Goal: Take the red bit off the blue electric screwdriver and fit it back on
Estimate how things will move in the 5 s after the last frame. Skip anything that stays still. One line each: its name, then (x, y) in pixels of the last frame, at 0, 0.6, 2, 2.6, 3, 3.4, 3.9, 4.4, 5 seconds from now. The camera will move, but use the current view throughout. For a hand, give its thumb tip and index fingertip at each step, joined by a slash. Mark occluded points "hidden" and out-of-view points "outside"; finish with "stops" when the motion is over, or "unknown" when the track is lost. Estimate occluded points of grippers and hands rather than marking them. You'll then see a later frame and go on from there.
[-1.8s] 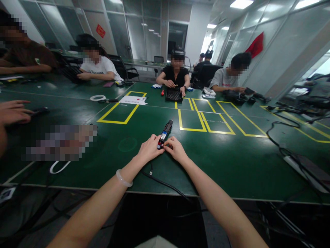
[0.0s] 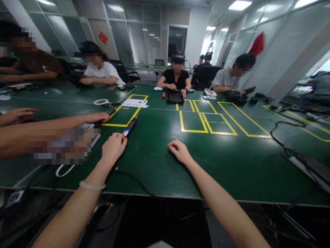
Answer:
blue and black electric screwdriver: (129, 128) (126, 132) (129, 132) (162, 134) (167, 135) (167, 135) (167, 135) (165, 135) (139, 131)
small red bit: (124, 139) (169, 145) (169, 145) (168, 146) (167, 147) (167, 146) (164, 147) (161, 144) (133, 141)
left hand: (126, 140)/(124, 139) (172, 143)/(173, 138) (129, 146)/(125, 136) (160, 149)/(159, 139) (165, 151)/(164, 140) (165, 151)/(164, 140) (166, 150)/(165, 140) (164, 147)/(161, 139) (138, 143)/(133, 135)

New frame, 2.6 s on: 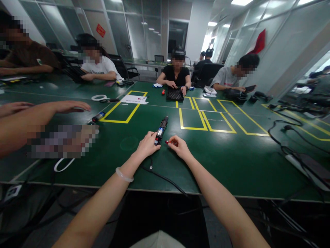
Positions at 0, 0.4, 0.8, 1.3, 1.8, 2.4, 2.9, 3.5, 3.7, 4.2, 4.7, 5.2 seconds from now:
blue and black electric screwdriver: (161, 130) (167, 132) (167, 132) (167, 131) (164, 131) (138, 127) (129, 126) (128, 128) (128, 128) (128, 128) (130, 125) (133, 127)
small red bit: (167, 142) (166, 143) (166, 143) (163, 143) (160, 141) (132, 137) (126, 137) (169, 138) (170, 141) stops
left hand: (159, 146)/(158, 136) (164, 147)/(163, 136) (164, 147)/(163, 136) (165, 146)/(164, 136) (163, 143)/(160, 135) (137, 139)/(132, 131) (129, 137)/(125, 135) (168, 137)/(170, 137) (171, 140)/(172, 137) (168, 141)/(168, 140) (131, 135)/(124, 128) (135, 141)/(131, 133)

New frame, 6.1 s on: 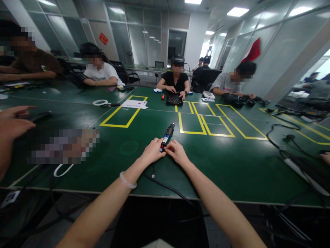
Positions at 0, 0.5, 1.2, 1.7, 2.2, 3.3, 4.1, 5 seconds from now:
blue and black electric screwdriver: (167, 137) (168, 135) (144, 131) (133, 130) (130, 133) (133, 128) (158, 133) (168, 136)
small red bit: (163, 148) hidden hidden (130, 142) (154, 138) (167, 147) (167, 146) (165, 148)
left hand: (165, 153)/(165, 142) (166, 149)/(164, 141) (142, 144)/(138, 135) (132, 143)/(128, 138) (153, 139)/(155, 139) (141, 140)/(135, 130) (159, 148)/(155, 140) (167, 151)/(164, 143)

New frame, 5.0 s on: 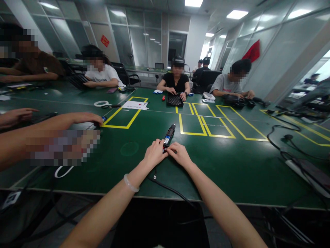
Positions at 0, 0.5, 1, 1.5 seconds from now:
blue and black electric screwdriver: (169, 137) (163, 135) (134, 131) (130, 130)
small red bit: (166, 149) (158, 146) (129, 140) (126, 139)
left hand: (167, 152)/(164, 144) (162, 149)/(158, 140) (133, 142)/(129, 136) (129, 140)/(126, 139)

